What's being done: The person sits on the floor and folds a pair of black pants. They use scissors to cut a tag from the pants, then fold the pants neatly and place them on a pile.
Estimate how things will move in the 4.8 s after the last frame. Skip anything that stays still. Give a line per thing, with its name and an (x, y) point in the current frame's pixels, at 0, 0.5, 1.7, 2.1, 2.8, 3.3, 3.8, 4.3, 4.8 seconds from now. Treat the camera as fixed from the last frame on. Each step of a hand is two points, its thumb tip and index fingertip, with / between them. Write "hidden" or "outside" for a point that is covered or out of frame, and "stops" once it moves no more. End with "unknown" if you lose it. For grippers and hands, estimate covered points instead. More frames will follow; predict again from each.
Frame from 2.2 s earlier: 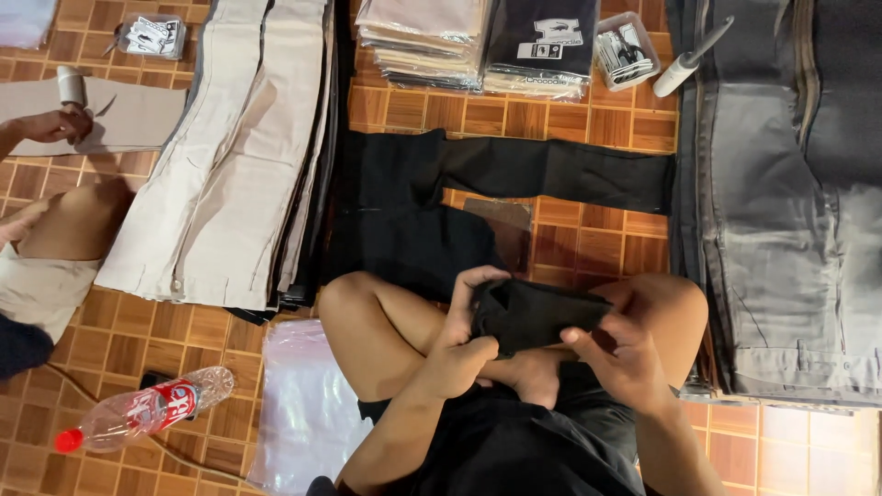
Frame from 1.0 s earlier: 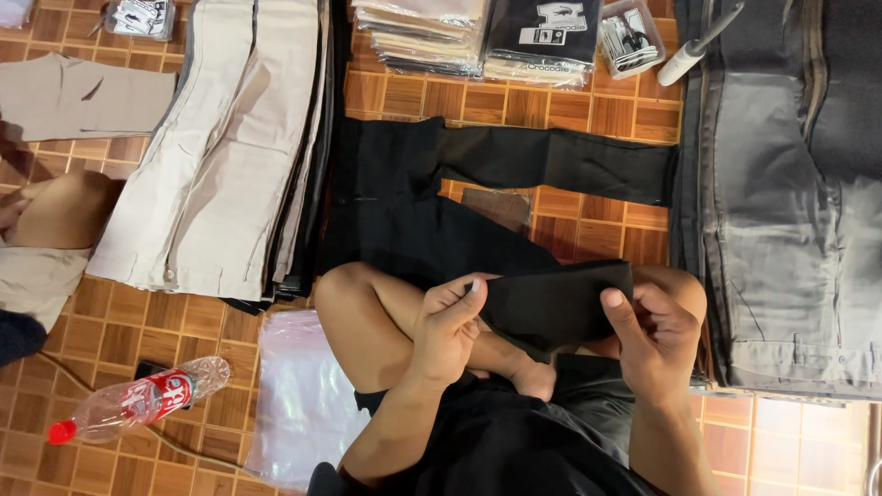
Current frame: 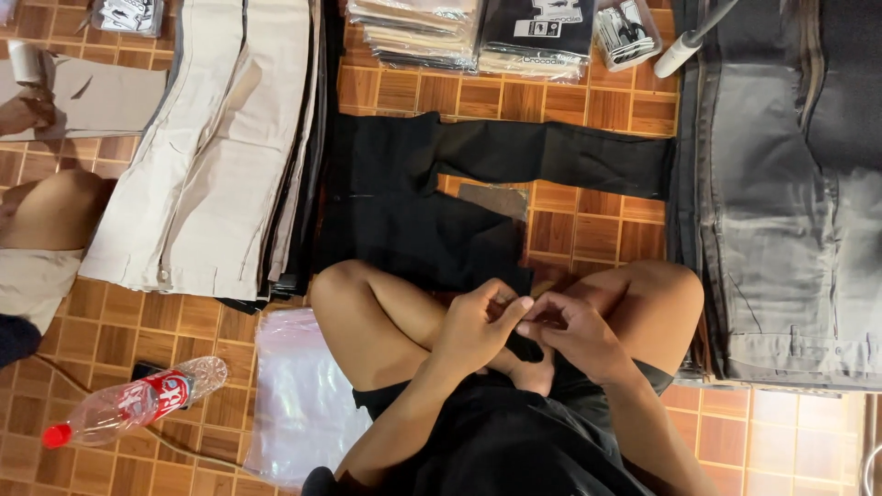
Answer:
left hand: (526, 307)/(522, 306) (494, 286)/(490, 295) (481, 264)/(490, 265) (489, 290)/(478, 254) (494, 286)/(487, 241) (508, 285)/(504, 243) (457, 280)/(482, 281) (506, 339)/(502, 347) (487, 342)/(501, 341)
right hand: (523, 322)/(526, 318) (572, 268)/(567, 275) (505, 304)/(508, 294) (561, 272)/(560, 271) (584, 275)/(560, 253) (539, 317)/(545, 258) (551, 315)/(534, 329) (524, 331)/(530, 344) (538, 339)/(524, 350)

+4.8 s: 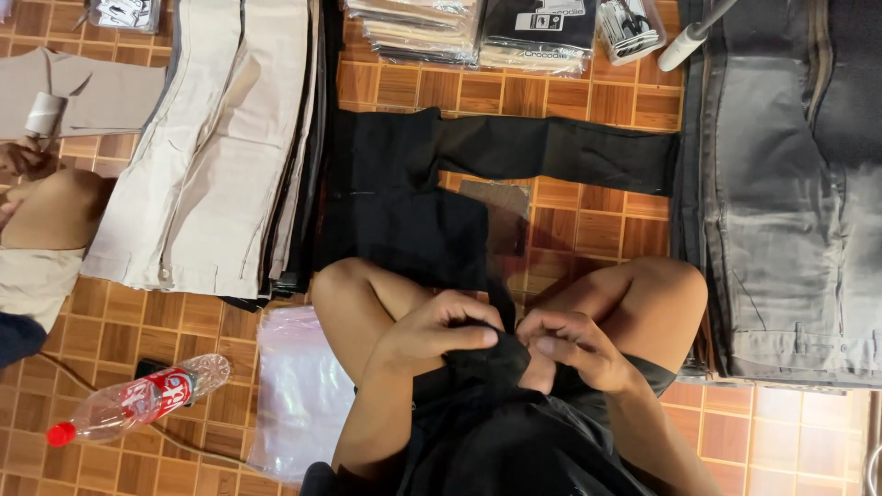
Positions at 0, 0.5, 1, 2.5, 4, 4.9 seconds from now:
left hand: (486, 340)/(500, 339) (505, 350)/(513, 355) (516, 350)/(519, 341) (536, 315)/(541, 283) (510, 290)/(512, 304) (538, 303)/(538, 309)
right hand: (538, 336)/(524, 348) (530, 339)/(527, 341) (598, 294)/(601, 307) (571, 330)/(595, 292) (596, 293)/(581, 296) (573, 338)/(568, 320)

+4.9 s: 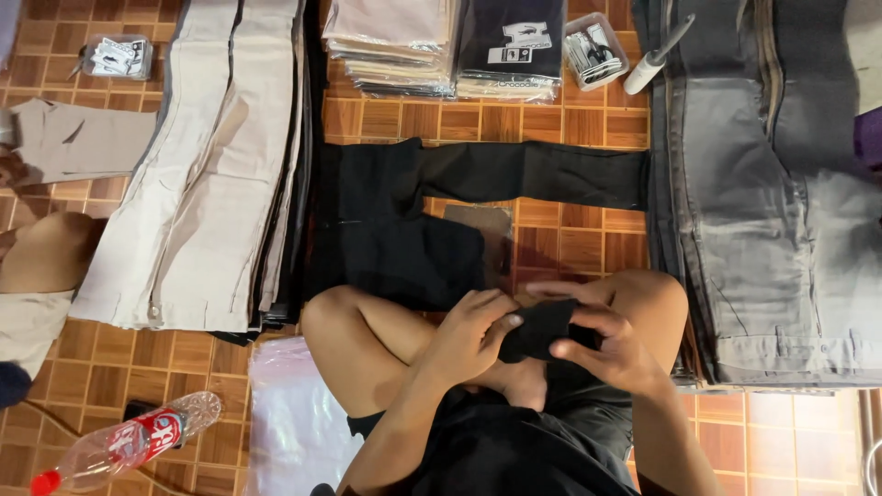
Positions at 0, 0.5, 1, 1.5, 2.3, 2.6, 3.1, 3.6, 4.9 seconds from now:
black pants: (402, 234) (415, 240) (422, 220) (425, 209) (430, 235) (415, 249) (403, 260) (408, 261) (421, 256)
left hand: (520, 310)/(520, 316) (450, 258)/(437, 273) (498, 166)/(498, 170) (514, 180)/(507, 165) (441, 292)/(450, 294) (470, 295)/(476, 286) (467, 290)/(462, 289) (481, 308)/(474, 305) (504, 324)/(505, 292)
right hand: (556, 342)/(551, 326) (654, 262)/(672, 258) (531, 177)/(538, 161) (531, 222)/(519, 222) (500, 291)/(490, 261) (513, 306)/(500, 286) (516, 312)/(513, 298) (508, 314)/(515, 295) (555, 308)/(550, 283)

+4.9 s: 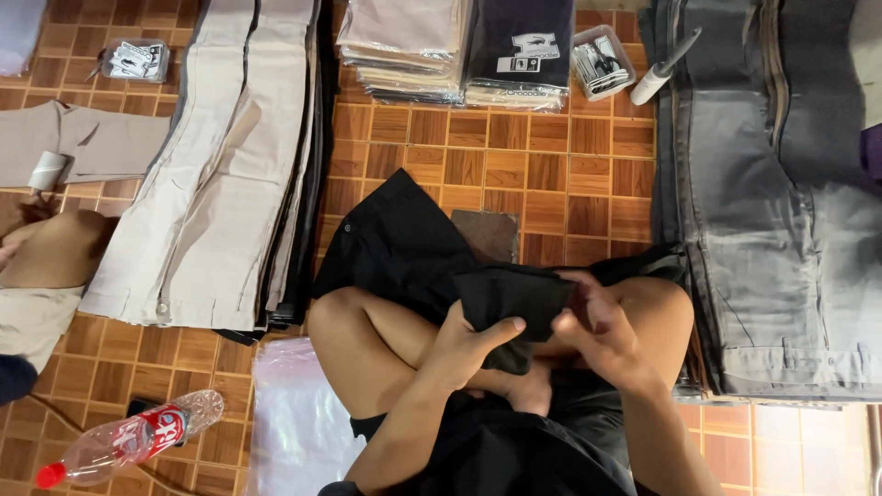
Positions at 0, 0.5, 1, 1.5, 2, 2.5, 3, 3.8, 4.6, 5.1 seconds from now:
left hand: (515, 332)/(516, 301) (502, 308)/(505, 281) (498, 303)/(495, 301) (486, 296)/(490, 285) (516, 316)/(519, 278) (499, 319)/(510, 309) (497, 298)/(502, 290) (502, 314)/(517, 295) (487, 288)/(482, 293) (509, 285)/(505, 253)
right hand: (566, 318)/(562, 293) (550, 309)/(549, 327) (570, 287)/(561, 291) (580, 285)/(572, 282) (602, 279)/(598, 271) (547, 328)/(559, 275) (588, 296)/(577, 290) (569, 283)/(549, 279) (586, 274)/(582, 264) (579, 285)/(587, 281)

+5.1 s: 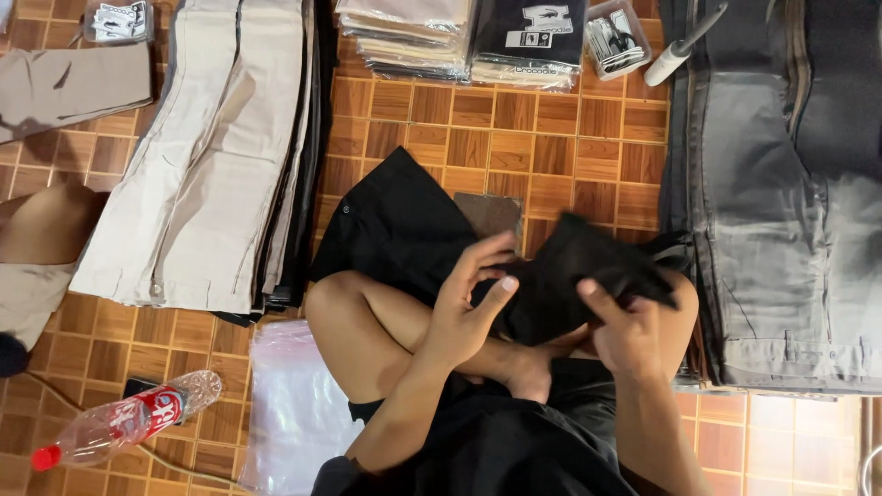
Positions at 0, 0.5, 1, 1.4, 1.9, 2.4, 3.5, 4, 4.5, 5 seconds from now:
black pants: (434, 245) (443, 250) (449, 257) (449, 257) (444, 251) (445, 257) (444, 251) (448, 257) stops
left hand: (516, 281)/(513, 247) (533, 327)/(532, 283) (530, 308)/(572, 261) (534, 354)/(539, 352) (427, 270)/(433, 268) (516, 343)/(558, 318) (493, 298)/(489, 298) (530, 310)/(528, 309) (517, 358)/(525, 373) (522, 377)/(528, 361)
right hand: (586, 280)/(595, 276) (685, 288)/(682, 277) (636, 294)/(614, 290) (562, 294)/(555, 311) (558, 295)/(551, 309) (565, 298)/(562, 292) (573, 296)/(564, 287) (570, 286)/(559, 298) (556, 341)/(562, 362) (584, 322)/(592, 358)

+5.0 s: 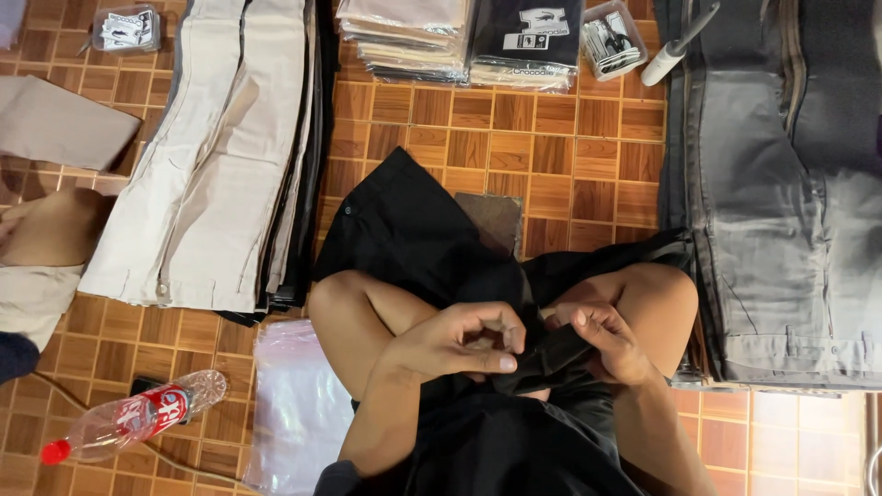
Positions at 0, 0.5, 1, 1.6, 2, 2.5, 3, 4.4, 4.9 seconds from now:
black pants: (441, 252) (438, 251) (434, 247) (437, 246) (438, 247) (436, 245) (437, 247) (434, 236) (435, 239)
left hand: (513, 367)/(519, 351) (452, 300)/(472, 301) (485, 265)/(491, 236) (522, 292)/(512, 247) (526, 288)/(503, 237) (509, 277)/(508, 253) (513, 330)/(525, 331) (523, 304)/(527, 295) (525, 312)/(531, 314)
right hand: (575, 312)/(585, 349) (573, 314)/(541, 313) (593, 272)/(566, 242) (571, 280)/(568, 251) (561, 284)/(560, 261) (562, 283)/(558, 262) (570, 327)/(586, 331) (539, 310)/(540, 292) (546, 312)/(542, 302)

